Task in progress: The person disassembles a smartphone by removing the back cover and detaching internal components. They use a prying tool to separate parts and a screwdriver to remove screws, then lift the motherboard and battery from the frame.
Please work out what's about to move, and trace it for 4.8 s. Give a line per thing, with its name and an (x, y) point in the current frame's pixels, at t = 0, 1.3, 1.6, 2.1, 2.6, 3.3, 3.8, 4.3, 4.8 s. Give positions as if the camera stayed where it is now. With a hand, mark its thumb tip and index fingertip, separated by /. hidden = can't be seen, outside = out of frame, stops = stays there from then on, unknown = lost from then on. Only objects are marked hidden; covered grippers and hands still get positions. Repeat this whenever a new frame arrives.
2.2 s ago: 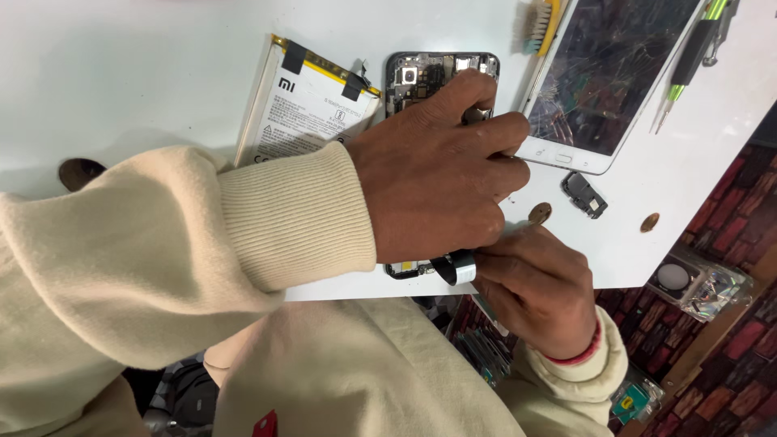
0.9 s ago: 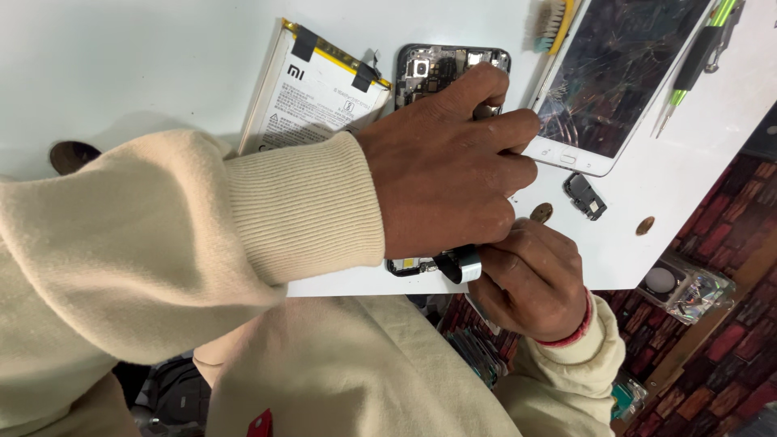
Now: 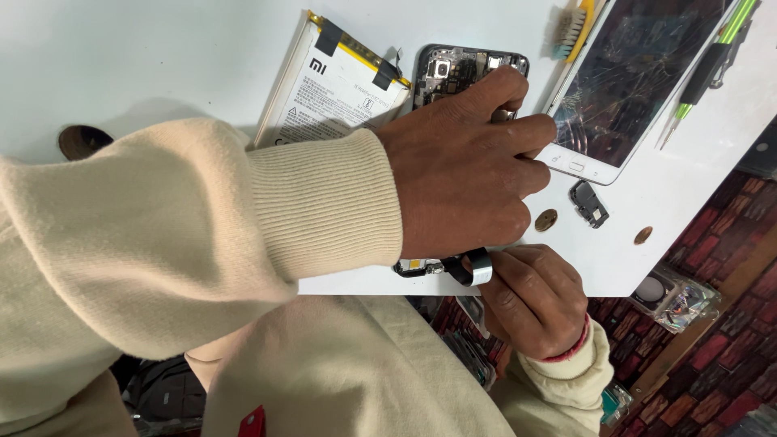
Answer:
opened black smartphone frame: (456, 75) (454, 78) (452, 76) (448, 71) (453, 69) (454, 68) (452, 72) (456, 72) (494, 74)
black and silver flex ribbon cable: (474, 268) (471, 270) (470, 268) (469, 265) (471, 263) (474, 266) (470, 268) (472, 269) (494, 257)
left hand: (473, 226)/(459, 228) (478, 228)/(458, 225) (473, 226)/(462, 228) (480, 229)/(470, 226) (470, 221)/(455, 225) (474, 219)/(456, 221) (476, 221)/(450, 220) (467, 220)/(452, 221) (490, 229)/(484, 232)
right hand: (482, 266)/(485, 269) (470, 268)/(482, 267) (472, 263)/(489, 274) (470, 257)/(483, 258) (475, 266)/(481, 267) (469, 269)/(475, 271) (482, 272)/(482, 270) (479, 266)/(486, 265) (505, 278)/(505, 271)

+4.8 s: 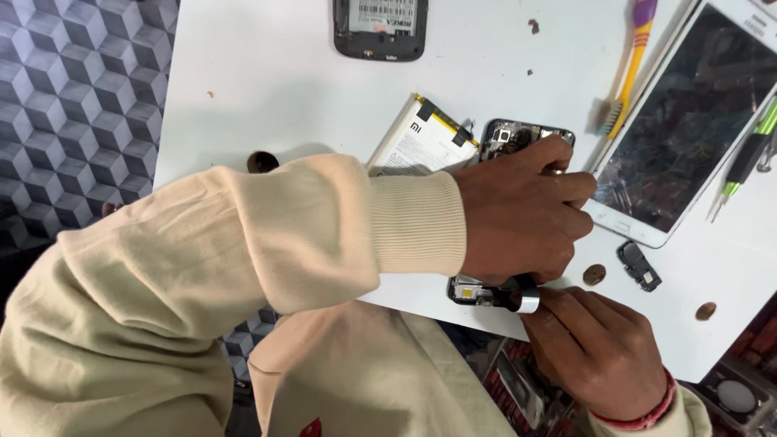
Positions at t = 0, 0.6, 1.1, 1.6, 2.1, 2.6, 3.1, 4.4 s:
opened black smartphone frame: (515, 141) (474, 130) stops
black and silver flex ribbon cable: (522, 296) (493, 295) (496, 294) (499, 291) (500, 290) (498, 290) (499, 294) (501, 297)
left hand: (518, 270)/(512, 273) (495, 258)/(483, 265) (494, 256)/(479, 259) (495, 251)/(478, 253) (504, 247)/(481, 249) (498, 248)/(479, 254) stops
right hand: (535, 318)/(535, 311) (508, 295)/(512, 292) (506, 294)/(517, 295) (507, 294)/(519, 299) (495, 309)/(506, 304) (493, 303)/(498, 297) (511, 296)/(506, 292) (509, 301)/(505, 305)

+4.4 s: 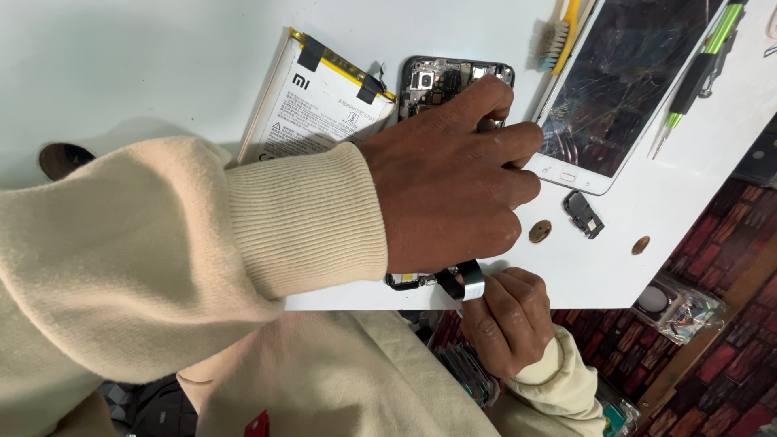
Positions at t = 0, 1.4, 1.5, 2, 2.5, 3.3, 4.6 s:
left hand: (460, 228)/(447, 236) (466, 232)/(450, 227) (468, 232)/(449, 228) (451, 225)/(441, 226) (449, 229)/(439, 239) (439, 241)/(432, 241) (447, 239)/(437, 235)
right hand: (475, 280)/(472, 285) (469, 272)/(474, 277) (474, 271)/(476, 279) (469, 272)/(467, 274) (469, 269)/(473, 273) (481, 277)/(478, 263) (475, 265)/(480, 274)

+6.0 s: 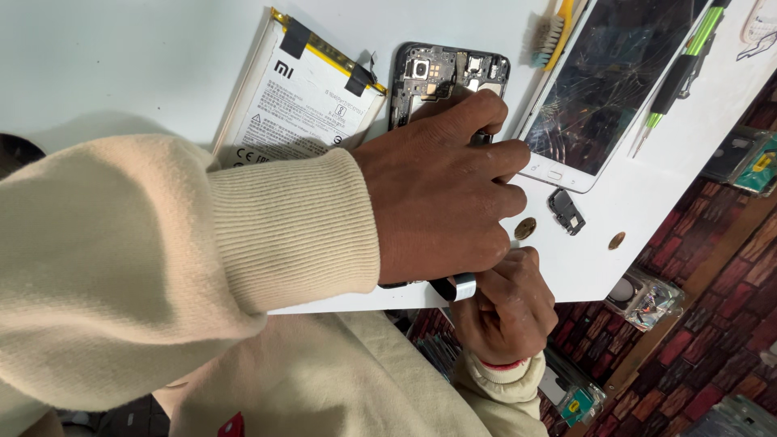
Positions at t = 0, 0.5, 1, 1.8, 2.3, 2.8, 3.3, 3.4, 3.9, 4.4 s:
right hand: (474, 280)/(474, 274) (474, 287)/(475, 272) (477, 284)/(474, 269) (466, 291)/(469, 281) (457, 284)/(460, 278) (463, 267)/(469, 278) (465, 275)/(473, 276) (464, 269)/(475, 274) (460, 269)/(475, 273) (474, 270)/(474, 260)

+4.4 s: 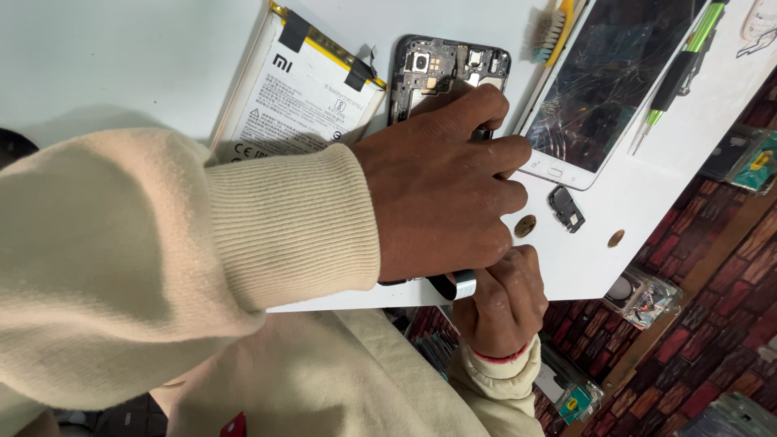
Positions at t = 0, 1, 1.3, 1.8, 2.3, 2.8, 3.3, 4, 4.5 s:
opened black smartphone frame: (441, 74) (442, 74) (439, 73) (443, 74) (445, 79) (444, 81) (443, 85) (446, 70) (428, 150)
black and silver flex ribbon cable: (458, 285) (459, 286) (456, 286) (458, 287) (459, 288) (456, 288) (453, 288) (451, 277) (457, 241)
left hand: (449, 236)/(437, 234) (442, 233)/(433, 230) (446, 239)/(432, 230) (450, 232)/(431, 228) (454, 242)/(431, 237) (450, 238)/(430, 234) (446, 240)/(431, 239) (461, 231)/(445, 238) (432, 207)/(460, 226)
right hand: (474, 268)/(473, 259) (471, 270)/(469, 265) (470, 280)/(469, 261) (472, 289)/(473, 271) (469, 286)/(471, 284) (470, 273)/(473, 275) (480, 266)/(476, 268) (467, 270)/(467, 269) (458, 269)/(466, 262)

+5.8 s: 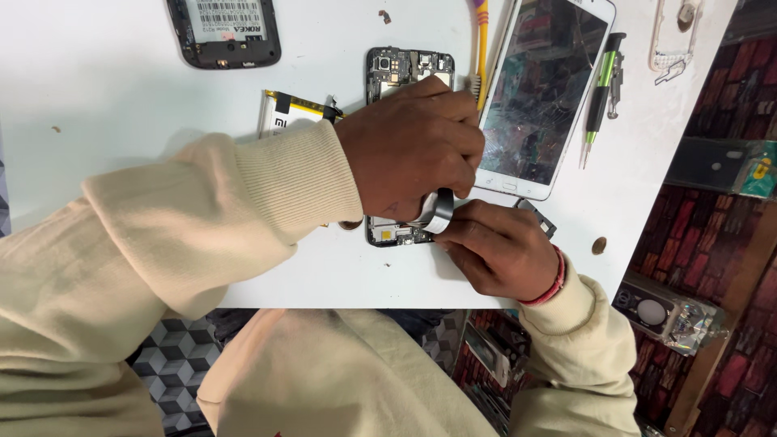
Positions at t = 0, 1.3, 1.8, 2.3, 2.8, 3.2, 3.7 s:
opened black smartphone frame: (406, 148) (423, 155) stops
black and silver flex ribbon cable: (438, 211) (406, 201) stops
left hand: (412, 191)/(446, 195) (405, 176)/(429, 50) (404, 175)/(416, 50) (408, 171)/(418, 52) stops
right hand: (445, 241)/(440, 230) (437, 239)/(440, 227) (440, 240)/(440, 228) (443, 240)/(444, 228) (455, 236)/(448, 230) (461, 229)/(452, 226) (452, 230)/(450, 225)

